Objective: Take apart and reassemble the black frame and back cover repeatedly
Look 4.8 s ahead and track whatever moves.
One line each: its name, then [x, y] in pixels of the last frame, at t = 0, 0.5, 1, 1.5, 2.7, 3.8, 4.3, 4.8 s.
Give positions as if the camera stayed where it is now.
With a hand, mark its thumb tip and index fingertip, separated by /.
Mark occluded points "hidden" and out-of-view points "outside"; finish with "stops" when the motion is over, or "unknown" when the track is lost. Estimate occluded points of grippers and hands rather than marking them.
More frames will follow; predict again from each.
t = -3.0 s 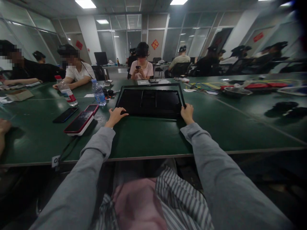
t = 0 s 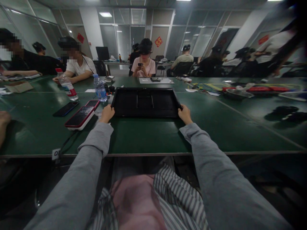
black rectangular bezel frame: [145, 102] [145, 102] [144, 102] [144, 102] [144, 102] [203, 98] [215, 96] [231, 92]
black plastic back cover: [145, 103] [145, 103] [144, 103] [144, 103] [144, 103] [203, 99] [211, 101] [223, 104]
right hand: [179, 109]/[179, 104] [178, 109]/[178, 104] [177, 108]/[178, 103] [178, 108]/[178, 103] [176, 106]/[177, 103] [214, 115]/[226, 113] unknown

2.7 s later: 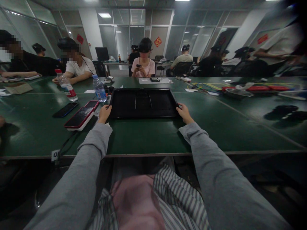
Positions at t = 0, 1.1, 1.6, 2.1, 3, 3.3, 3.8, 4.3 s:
black rectangular bezel frame: [143, 102] [202, 98] [214, 95] [230, 92] [147, 88] [144, 94] [144, 104] [144, 106]
black plastic back cover: [143, 103] [202, 99] [211, 101] [222, 104] stops
right hand: [175, 106]/[176, 103] [213, 115]/[226, 113] unknown

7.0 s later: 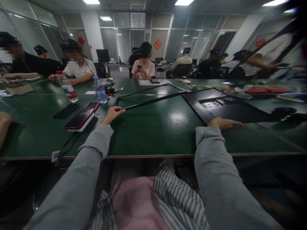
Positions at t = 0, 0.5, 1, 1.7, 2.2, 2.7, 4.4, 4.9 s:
black rectangular bezel frame: [151, 95] [149, 87] [146, 82] [150, 100] [148, 102] [147, 103] [146, 105] [150, 104]
black plastic back cover: hidden [208, 102] [180, 102] [148, 103] [148, 103] [147, 104] [146, 106] [150, 104]
left hand: [125, 110]/[122, 110] [123, 107]/[120, 107] [122, 106]/[118, 106] [128, 113]/[125, 110] [127, 114]/[124, 112] [124, 110]/[122, 110] [112, 108]/[110, 110] [110, 106]/[109, 108]

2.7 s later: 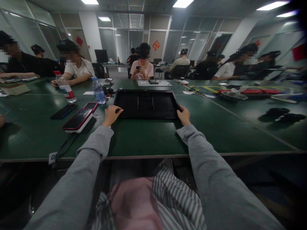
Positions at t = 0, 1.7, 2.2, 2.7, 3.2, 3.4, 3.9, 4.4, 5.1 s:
black rectangular bezel frame: [146, 103] [144, 106] [148, 104] [194, 101] [212, 104] [212, 104] [205, 94] [196, 82] [145, 91]
black plastic back cover: [146, 104] [144, 106] [148, 105] [194, 102] [211, 105] [211, 105] [213, 105] stops
left hand: [122, 110]/[120, 110] [111, 108]/[109, 110] [108, 107]/[108, 108] [107, 107]/[107, 108] [108, 107]/[107, 108] [108, 107]/[107, 108] [107, 108]/[108, 108] [107, 109]/[108, 108] [109, 105]/[108, 105]
right hand: [178, 110]/[180, 106] [175, 111]/[175, 108] [178, 109]/[178, 104] [205, 115]/[216, 114] [216, 120]/[232, 121] [216, 120]/[233, 121] unknown

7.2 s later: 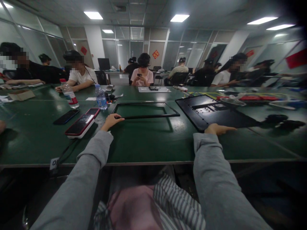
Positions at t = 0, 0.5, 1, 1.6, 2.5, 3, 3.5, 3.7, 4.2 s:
black rectangular bezel frame: [145, 111] [148, 92] [149, 97] [147, 107] [145, 110] stops
left hand: [123, 119]/[121, 118] [121, 112]/[118, 112] [122, 114]/[119, 112] [125, 119]/[123, 117] [114, 116]/[113, 114] stops

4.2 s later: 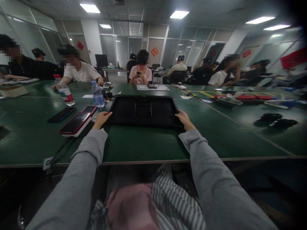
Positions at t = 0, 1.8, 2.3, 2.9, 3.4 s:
black rectangular bezel frame: [143, 110] [217, 93] [161, 92] [140, 101] [141, 110]
black plastic back cover: [143, 111] [216, 111] stops
left hand: [111, 113]/[109, 114] [106, 112]/[107, 111] [107, 109]/[102, 107] [108, 110]/[107, 109] unknown
right hand: [175, 114]/[176, 110] [205, 113]/[222, 104] [185, 106]/[192, 97] [172, 113]/[173, 109] [173, 116]/[172, 115]

